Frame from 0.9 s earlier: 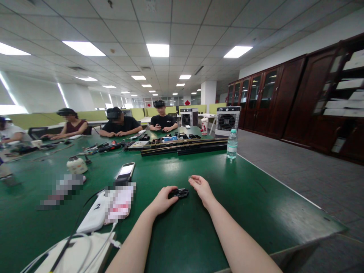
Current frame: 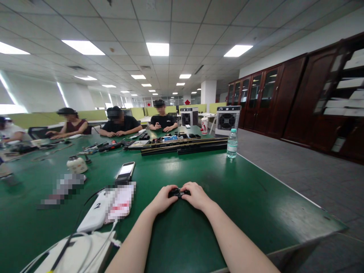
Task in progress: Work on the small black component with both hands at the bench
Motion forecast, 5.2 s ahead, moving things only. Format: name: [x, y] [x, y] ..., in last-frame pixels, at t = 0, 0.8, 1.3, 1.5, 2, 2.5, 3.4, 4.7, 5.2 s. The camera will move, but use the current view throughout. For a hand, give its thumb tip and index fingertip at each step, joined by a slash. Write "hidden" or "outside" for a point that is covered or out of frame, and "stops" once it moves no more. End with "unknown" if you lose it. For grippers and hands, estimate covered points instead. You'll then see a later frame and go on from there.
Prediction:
right hand: [182, 196]/[179, 192] [183, 193]/[180, 191] [183, 193]/[180, 191] [183, 193]/[180, 191] [183, 193]/[180, 191] [183, 193]/[180, 190] [186, 188]/[181, 188] [184, 196]/[181, 191] [183, 194]/[181, 190]

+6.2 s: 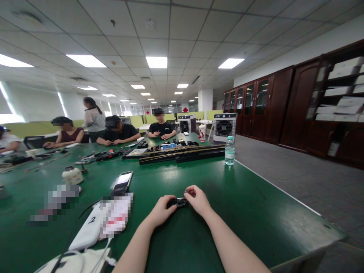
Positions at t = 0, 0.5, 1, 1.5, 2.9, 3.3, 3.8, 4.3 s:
tiny metallic insert: [186, 191] [189, 189] [191, 188] [194, 189] [199, 186] [190, 183] [179, 196] hidden
right hand: [186, 194]/[186, 192] [188, 189]/[189, 186] [191, 187]/[192, 185] [194, 188]/[194, 186] [198, 183]/[200, 185] [189, 185]/[189, 181] [181, 200]/[178, 196] [181, 208]/[177, 203]

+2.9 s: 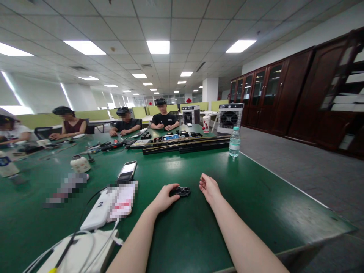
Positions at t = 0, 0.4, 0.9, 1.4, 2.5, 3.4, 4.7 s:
tiny metallic insert: [202, 177] [193, 173] [182, 185] hidden hidden hidden hidden
right hand: [202, 173]/[203, 176] [192, 175]/[192, 171] [183, 190]/[181, 185] [184, 197]/[180, 192] [187, 195]/[183, 184] [187, 194]/[183, 187] [187, 195]/[183, 187]

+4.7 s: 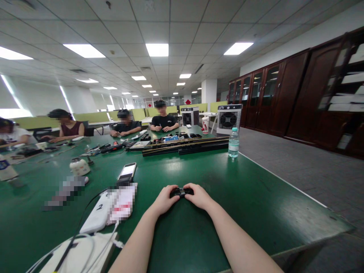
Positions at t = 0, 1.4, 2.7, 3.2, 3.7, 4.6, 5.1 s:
tiny metallic insert: hidden [183, 188] [192, 180] [194, 178] [194, 178] [194, 177] [188, 179]
right hand: [187, 196]/[182, 189] [185, 192]/[183, 188] [192, 179]/[192, 177] [194, 178]/[194, 176] [195, 178]/[195, 177] [194, 175]/[194, 176] [187, 180]/[188, 177]

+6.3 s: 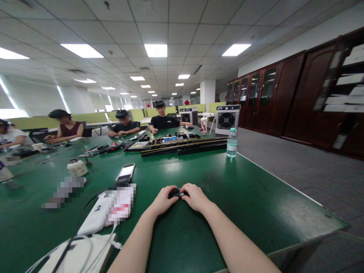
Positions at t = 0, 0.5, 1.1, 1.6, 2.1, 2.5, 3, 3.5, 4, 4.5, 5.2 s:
tiny metallic insert: hidden hidden hidden hidden hidden hidden hidden hidden [184, 183] [188, 179] [193, 180]
right hand: [183, 197]/[179, 194] [186, 198]/[181, 190] [186, 198]/[181, 190] [185, 198]/[181, 190] [183, 198]/[180, 192] [183, 198]/[180, 193] [183, 198]/[181, 193] [183, 192]/[181, 188] [184, 186]/[183, 183] [187, 180]/[189, 178] [193, 179]/[194, 177]

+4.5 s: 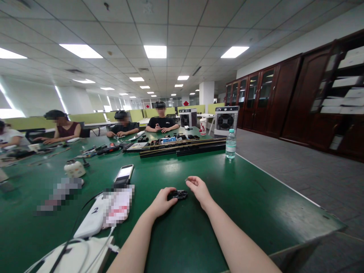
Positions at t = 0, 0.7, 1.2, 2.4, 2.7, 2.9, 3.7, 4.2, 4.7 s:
tiny metallic insert: [187, 180] [191, 181] [192, 181] [184, 183] [181, 187] hidden hidden hidden hidden
right hand: [186, 181]/[187, 179] [192, 180]/[193, 178] [192, 179]/[193, 178] [183, 184]/[184, 181] [181, 190]/[179, 186] [181, 199]/[178, 194] [182, 199]/[179, 196] [184, 200]/[179, 193] [184, 200]/[179, 194]

